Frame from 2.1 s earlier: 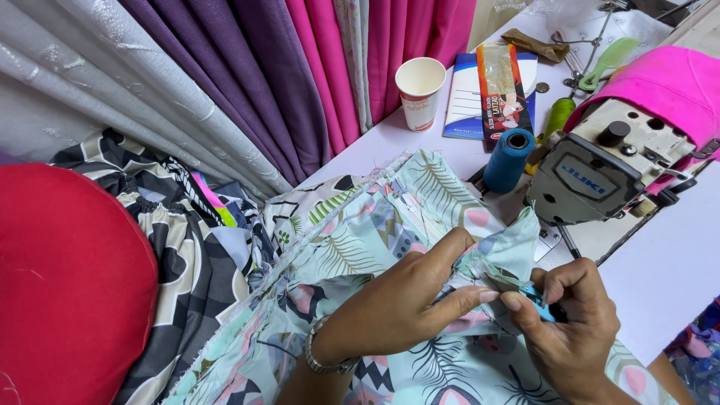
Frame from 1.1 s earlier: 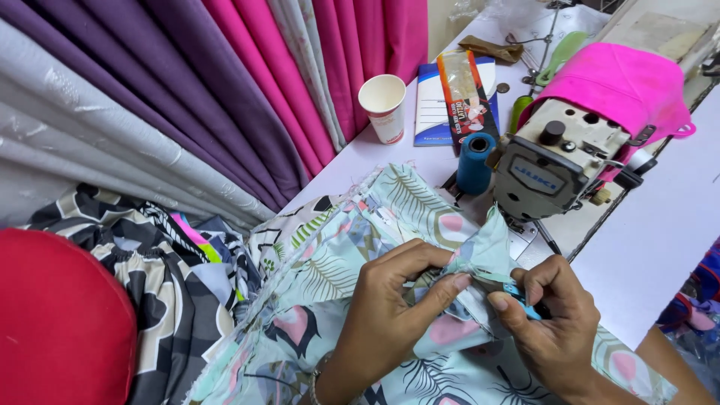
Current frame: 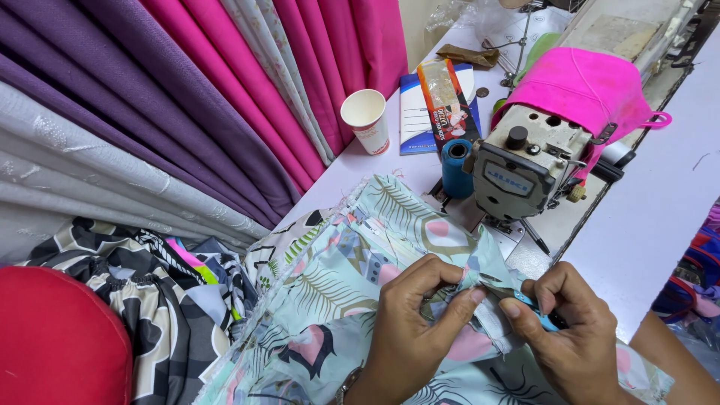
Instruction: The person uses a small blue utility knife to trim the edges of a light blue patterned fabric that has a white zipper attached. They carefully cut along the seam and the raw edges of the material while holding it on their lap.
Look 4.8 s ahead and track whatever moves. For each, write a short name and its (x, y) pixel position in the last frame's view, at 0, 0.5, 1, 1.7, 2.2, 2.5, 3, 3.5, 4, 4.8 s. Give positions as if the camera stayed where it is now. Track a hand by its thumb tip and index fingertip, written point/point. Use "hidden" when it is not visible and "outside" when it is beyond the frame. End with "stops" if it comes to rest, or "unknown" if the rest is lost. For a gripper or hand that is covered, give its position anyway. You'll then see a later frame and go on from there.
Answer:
small blue thread snips: (531, 308) (531, 306) (529, 305) (539, 281) (505, 262) (530, 261) (616, 279) (691, 285) outside (654, 338)
light blue feather-print fabric with zipper: (461, 343) (464, 343) (470, 345) (451, 325) (387, 329) (383, 347) (393, 361) (396, 366) stops
thin patterned fabric scrap strip: hidden hidden hidden hidden hidden hidden hidden hidden (567, 266) (584, 295)
left hand: (476, 291)/(464, 291) (478, 287)/(468, 278) (482, 288)/(469, 279) (452, 267)/(445, 258) (352, 202)/(347, 197) (421, 259)/(418, 228) (409, 255)/(411, 254) (631, 284)/(631, 275) (539, 308)/(496, 259) (516, 308)/(506, 284)
right hand: (509, 300)/(547, 314) (511, 300)/(549, 314) (512, 298)/(548, 317) (549, 282)/(550, 285) (476, 255)/(474, 257) (510, 257)/(511, 256) (598, 277)/(595, 277) (690, 289)/(685, 285) (705, 330)/(708, 326) (632, 351)/(642, 331)

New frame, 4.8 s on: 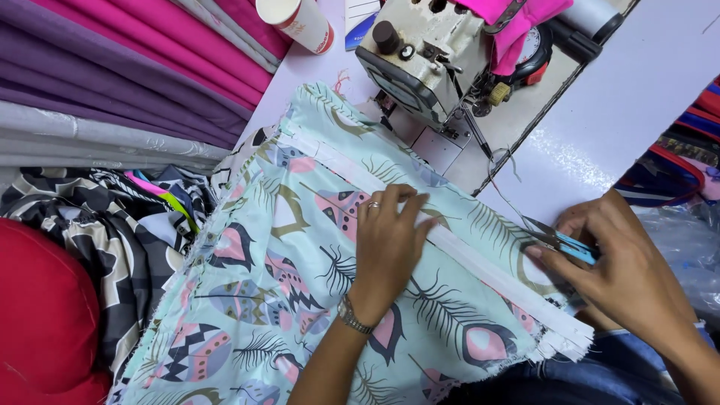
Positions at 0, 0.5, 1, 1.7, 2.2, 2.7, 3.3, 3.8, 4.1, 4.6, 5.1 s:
small blue thread snips: (565, 243) (622, 184) (485, 235) (505, 257) (491, 258) (477, 252) (490, 257) (478, 252) (480, 252) (474, 248) (472, 247)
light blue feather-print fabric with zipper: (321, 276) (311, 276) (311, 268) (322, 252) (321, 253) (323, 249) (325, 251) stops
thin patterned fabric scrap strip: (509, 202) (545, 165) (539, 196) stops
left hand: (435, 219)/(425, 196) (335, 181)/(351, 180) (420, 223)/(421, 200) (413, 213)/(401, 219) (405, 217)/(397, 218) (404, 219)/(388, 214) stops
right hand: (537, 256)/(558, 236) (610, 185)/(623, 174) (451, 254)/(486, 231) (470, 275)/(497, 258) (474, 269)/(500, 251) (461, 253)/(484, 250) (473, 261)/(502, 257) (462, 254)/(483, 252) (462, 257)/(488, 253) (458, 251)/(477, 250) (455, 252)/(478, 247)

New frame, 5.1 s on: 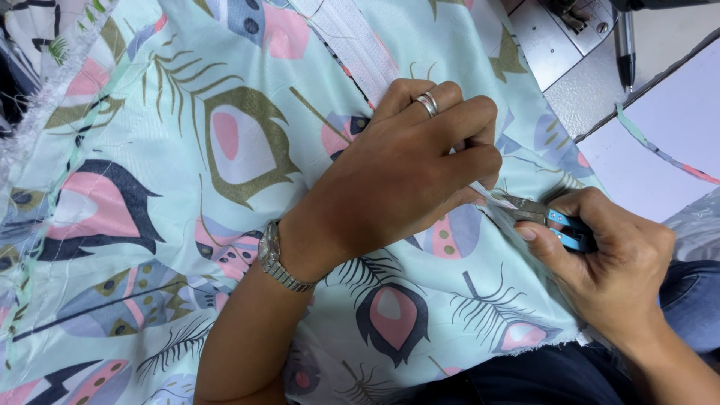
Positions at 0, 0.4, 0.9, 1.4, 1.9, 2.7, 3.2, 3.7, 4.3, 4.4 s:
small blue thread snips: (551, 222) (551, 221) (546, 218) (546, 218) (545, 215) outside (710, 256) (543, 240) (578, 207) (556, 197)
light blue feather-print fabric with zipper: (309, 214) (309, 214) (307, 216) (308, 217) (309, 216) (316, 227) (316, 227) (312, 257) (297, 249) (299, 252)
left hand: (479, 181)/(477, 172) (480, 187)/(474, 173) (475, 186)/(476, 171) (480, 188)/(471, 170) (476, 189)/(469, 172) (549, 174)/(543, 87) (405, 129)/(326, 102) (445, 183)/(436, 54) (486, 113)/(463, 121) (481, 97)/(453, 96)
right hand: (524, 226)/(553, 220) (525, 224)/(551, 222) (521, 227)/(548, 216) (521, 219)/(545, 217) (519, 216)/(543, 217) outside (668, 247)/(687, 229) (531, 251)/(527, 173) (559, 216)/(563, 197) (531, 206)/(541, 187)

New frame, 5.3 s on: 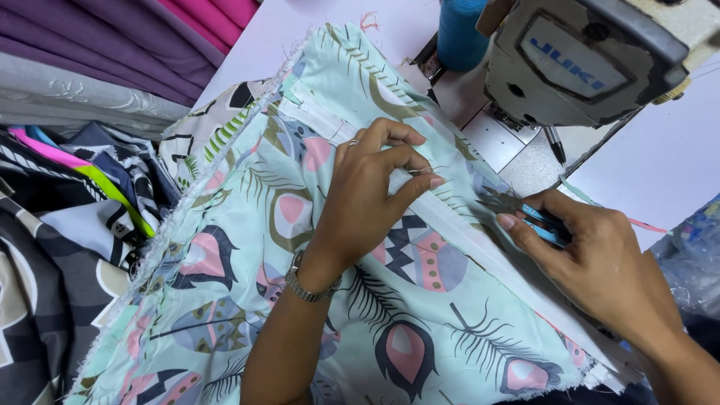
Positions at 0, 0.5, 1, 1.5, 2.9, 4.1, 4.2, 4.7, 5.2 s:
small blue thread snips: (531, 218) (483, 206) (468, 199) (506, 191) (530, 207) (539, 213) (539, 211) (633, 146) (661, 157)
light blue feather-print fabric with zipper: (343, 270) (340, 266) (340, 268) (337, 267) (337, 245) (335, 250) (335, 252) (321, 293) (329, 309)
left hand: (439, 177)/(426, 184) (436, 171)/(426, 174) (436, 169)/(426, 172) (372, 125)/(386, 133) (433, 254)/(424, 260) (430, 256)/(419, 259) (432, 252)/(421, 255) (313, 141)/(281, 104) (324, 126)/(286, 80)
right hand: (507, 221)/(516, 222) (461, 211)/(476, 212) (446, 202)/(462, 203) (480, 192)/(499, 201) (514, 211)/(521, 189) (519, 216)/(526, 201) (520, 214)/(530, 197) (607, 166)/(640, 125) (581, 274)/(577, 235)

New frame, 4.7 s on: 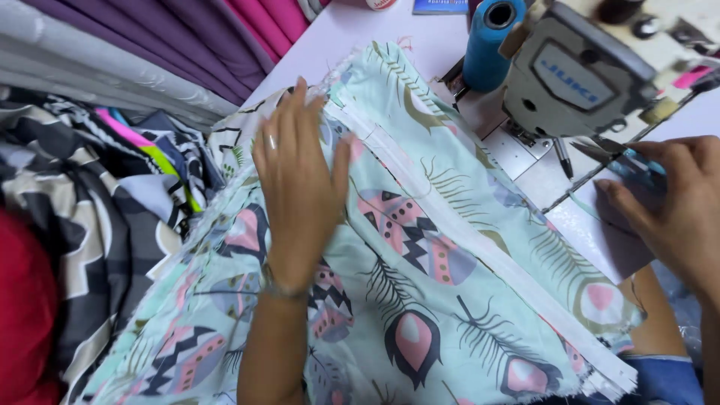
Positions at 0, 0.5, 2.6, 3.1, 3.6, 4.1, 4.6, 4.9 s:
small blue thread snips: (630, 164) (653, 173) (653, 173) (653, 173) (653, 173) (653, 173) (654, 192) (695, 222)
light blue feather-print fabric with zipper: (343, 264) (347, 288) hidden hidden hidden outside stops
light blue feather-print fabric with zipper: hidden hidden (355, 338) (355, 338) (355, 338) (355, 338) (355, 338) (389, 283)
left hand: (350, 134)/(328, 101) (358, 125)/(331, 84) unknown
right hand: (607, 182)/(637, 147) (575, 267)/(573, 234) unknown

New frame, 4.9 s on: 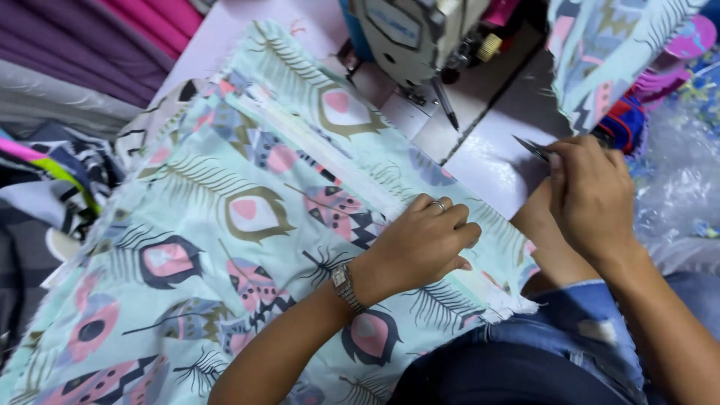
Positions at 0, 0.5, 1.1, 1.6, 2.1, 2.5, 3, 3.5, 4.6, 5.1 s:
small blue thread snips: (544, 153) (538, 272) (520, 293) (515, 292) (514, 295) (516, 296) (516, 297) (512, 296) stops
light blue feather-print fabric with zipper: (270, 247) (298, 228) (316, 218) stops
left hand: (462, 267)/(458, 243) (464, 262)/(471, 262) (477, 257)/(478, 266) (473, 253)/(474, 265) (468, 252)/(471, 260) (462, 247)/(468, 261) (464, 248)/(468, 260) (470, 250)/(468, 258) (474, 249)/(475, 248) (473, 252)/(475, 248)
right hand: (559, 154)/(553, 153) (533, 287)/(523, 272) (504, 302)/(519, 285) (504, 301)/(514, 288) (506, 302)/(514, 292) (507, 304)/(517, 292) (508, 304)/(517, 295) (501, 303)/(512, 292) stops

